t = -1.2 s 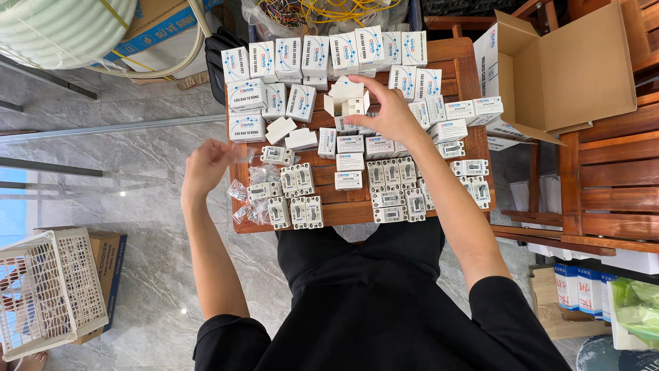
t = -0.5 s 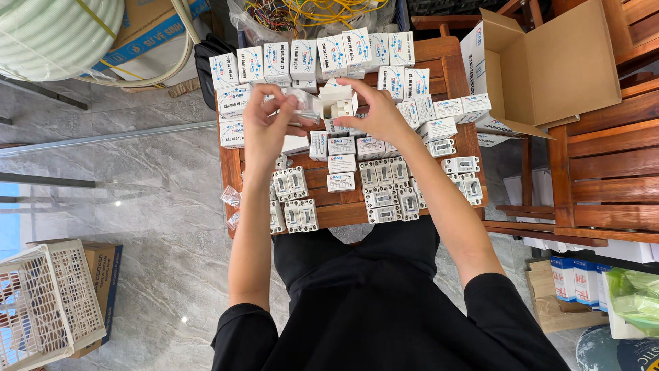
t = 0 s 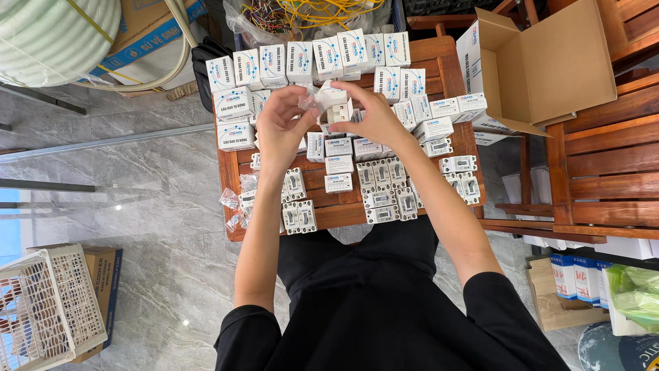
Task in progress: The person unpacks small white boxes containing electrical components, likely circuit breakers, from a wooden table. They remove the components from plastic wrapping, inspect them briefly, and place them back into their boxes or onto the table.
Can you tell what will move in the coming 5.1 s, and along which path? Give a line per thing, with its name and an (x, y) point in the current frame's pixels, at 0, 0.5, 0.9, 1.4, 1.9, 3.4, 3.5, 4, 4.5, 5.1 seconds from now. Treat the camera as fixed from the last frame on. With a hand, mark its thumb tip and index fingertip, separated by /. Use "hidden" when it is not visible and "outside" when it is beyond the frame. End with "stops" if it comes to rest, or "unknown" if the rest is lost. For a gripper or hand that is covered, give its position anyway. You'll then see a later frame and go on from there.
small clear plastic bag of screws: (310, 101) (313, 99) (321, 110) hidden hidden hidden hidden hidden hidden hidden
left hand: (321, 109)/(305, 88) (322, 114)/(309, 85) (324, 117)/(319, 104) (333, 131)/(303, 83) (330, 131)/(318, 95) (329, 129)/(325, 110) (328, 128)/(325, 111) (326, 128)/(325, 114) (327, 125)/(311, 110) (330, 123)/(333, 115)
right hand: (329, 130)/(331, 81) (326, 145)/(350, 57) (325, 115)/(320, 100) (338, 104)/(329, 104) (332, 105)/(335, 113) (337, 125)/(345, 103) (348, 113)/(351, 99) (345, 90)/(349, 71) (346, 117)/(342, 112) (347, 120)/(343, 115)

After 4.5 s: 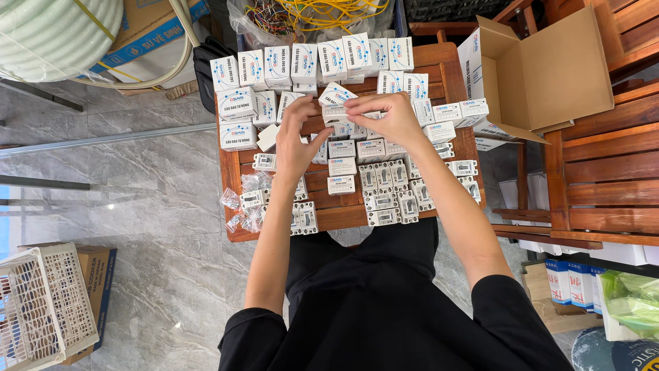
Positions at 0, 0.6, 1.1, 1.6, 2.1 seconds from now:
left hand: (331, 126)/(316, 112) (334, 125)/(338, 116) (331, 122)/(337, 115) (329, 122)/(338, 116) (334, 129)/(340, 121)

